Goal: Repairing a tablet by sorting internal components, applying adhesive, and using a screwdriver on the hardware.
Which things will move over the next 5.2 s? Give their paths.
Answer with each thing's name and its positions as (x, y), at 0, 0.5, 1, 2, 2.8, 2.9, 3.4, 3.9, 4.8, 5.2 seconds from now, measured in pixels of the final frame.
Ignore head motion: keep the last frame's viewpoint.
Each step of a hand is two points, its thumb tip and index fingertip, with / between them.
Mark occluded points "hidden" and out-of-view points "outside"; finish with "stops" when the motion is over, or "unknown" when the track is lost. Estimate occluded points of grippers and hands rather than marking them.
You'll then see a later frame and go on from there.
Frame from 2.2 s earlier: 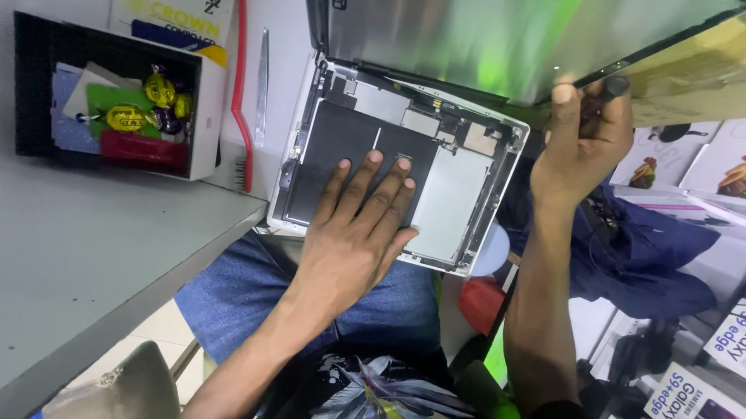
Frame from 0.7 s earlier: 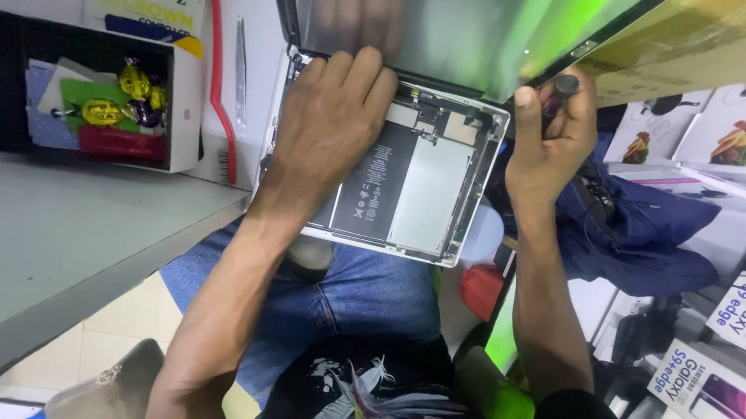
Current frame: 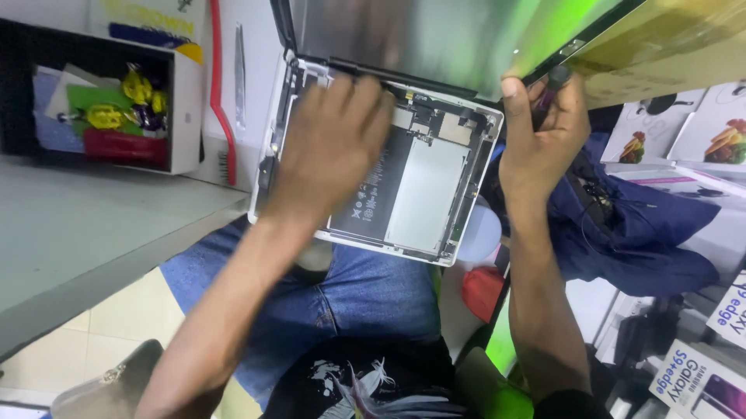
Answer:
purple and black precision screwdriver: (547, 97) (549, 85) (544, 84) (541, 103) (530, 98) (531, 101) (534, 109) (531, 93) (524, 96) (521, 89)
tablet display panel with silver back: (437, 35) (433, 29) (423, 26) (424, 45) (408, 51) (410, 52) (405, 56) (397, 51) (399, 55) (392, 56)
open tablet body with exposed battery: (378, 162) (378, 162) (378, 162) (374, 179) (372, 185) (369, 187) (366, 195) (367, 190) (367, 196) (365, 201)
left hand: (377, 119)/(380, 114) (408, 198)/(397, 136) (400, 207)/(389, 149) (358, 98)/(364, 120) (340, 101)/(345, 121) (343, 106)/(350, 120) (359, 107)/(351, 140) (359, 116)/(356, 135) (413, 286)/(391, 192) (407, 302)/(384, 201)
right hand: (512, 78)/(529, 98) (508, 67)/(528, 86) (500, 69)/(521, 86) (513, 95)/(540, 85) (502, 85)/(514, 93) (503, 89)/(516, 100) (504, 96)/(515, 101) (487, 83)/(509, 92) (478, 90)/(505, 92) (471, 85)/(501, 87)

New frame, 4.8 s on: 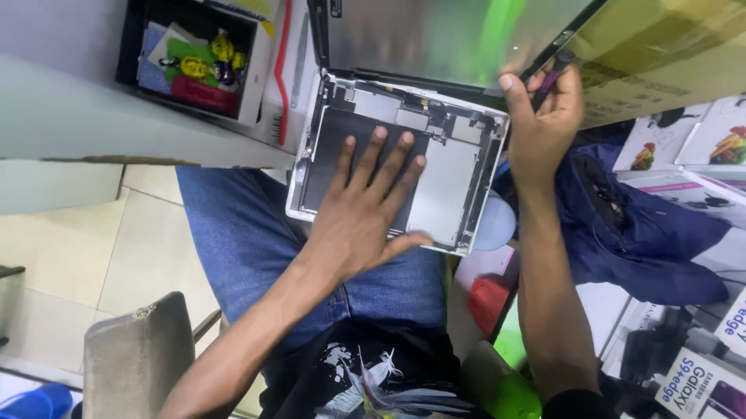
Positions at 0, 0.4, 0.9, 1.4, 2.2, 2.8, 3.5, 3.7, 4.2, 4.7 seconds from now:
purple and black precision screwdriver: (549, 81) (547, 73) (543, 78) (529, 102) (499, 111) (511, 115) (509, 122) (498, 118) (487, 116) (483, 114)
tablet display panel with silver back: (443, 37) (441, 38) (438, 44) (432, 54) stops
left hand: (435, 244)/(423, 157) (428, 260)/(416, 164) (426, 260)/(414, 160) (432, 252)/(419, 157) (435, 242)/(421, 155) stops
right hand: (507, 75)/(532, 77) (502, 70)/(528, 72) (509, 73)/(526, 82) (545, 91)/(545, 95) (506, 105)/(526, 96) (524, 104)/(551, 88) (519, 112)/(558, 82) (505, 113)/(543, 80) (489, 114)/(524, 81) (484, 110)/(511, 78)

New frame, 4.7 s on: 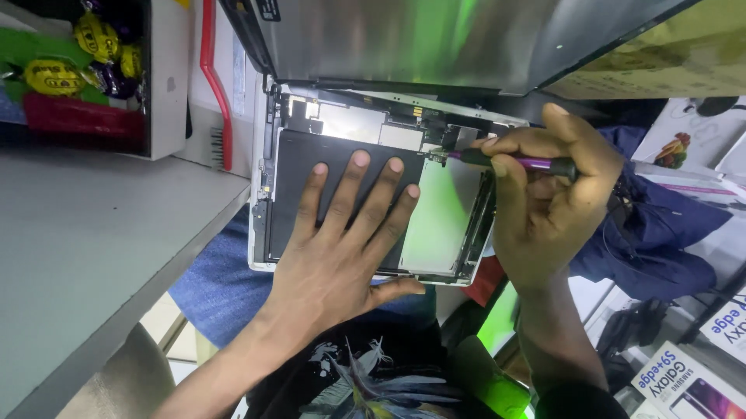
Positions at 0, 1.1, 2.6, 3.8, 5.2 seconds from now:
purple and black precision screwdriver: (507, 161) hidden (464, 175) hidden hidden
left hand: (430, 293)/(414, 186) (422, 307)/(410, 204) (418, 311)/(407, 210) (415, 282)/(398, 204) (411, 281)/(396, 208)
right hand: (508, 152)/(556, 117) (422, 177)/(515, 168) (442, 192)/(470, 188) (424, 166)/(438, 171) (439, 197)/(453, 193)

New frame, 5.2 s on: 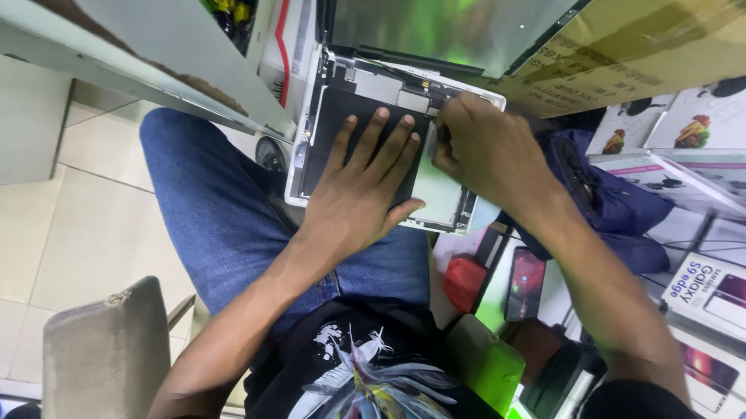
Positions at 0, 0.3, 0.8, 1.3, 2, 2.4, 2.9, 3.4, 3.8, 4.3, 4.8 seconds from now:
purple and black precision screwdriver: hidden hidden hidden (460, 104) (456, 97) (475, 90) (503, 79) (540, 66) (612, 77) (530, 121) (464, 151)
left hand: (426, 204)/(416, 138) (426, 206)/(416, 138) (427, 204)/(416, 139) (427, 206)/(416, 139) (429, 203)/(418, 138) (427, 203)/(418, 139) (426, 202)/(417, 140) (427, 200)/(417, 136) (431, 195)/(422, 133) (435, 187)/(423, 128) (436, 185)/(423, 128)
right hand: (446, 143)/(457, 137) (455, 153)/(450, 143) (443, 113)/(461, 127) (442, 114)/(451, 119) (450, 114)/(462, 123) (448, 117)/(440, 114) (463, 120)/(418, 101) (508, 70)/(506, 57) (600, 79)/(574, 86) (505, 116)/(506, 117) (460, 139)/(457, 139)

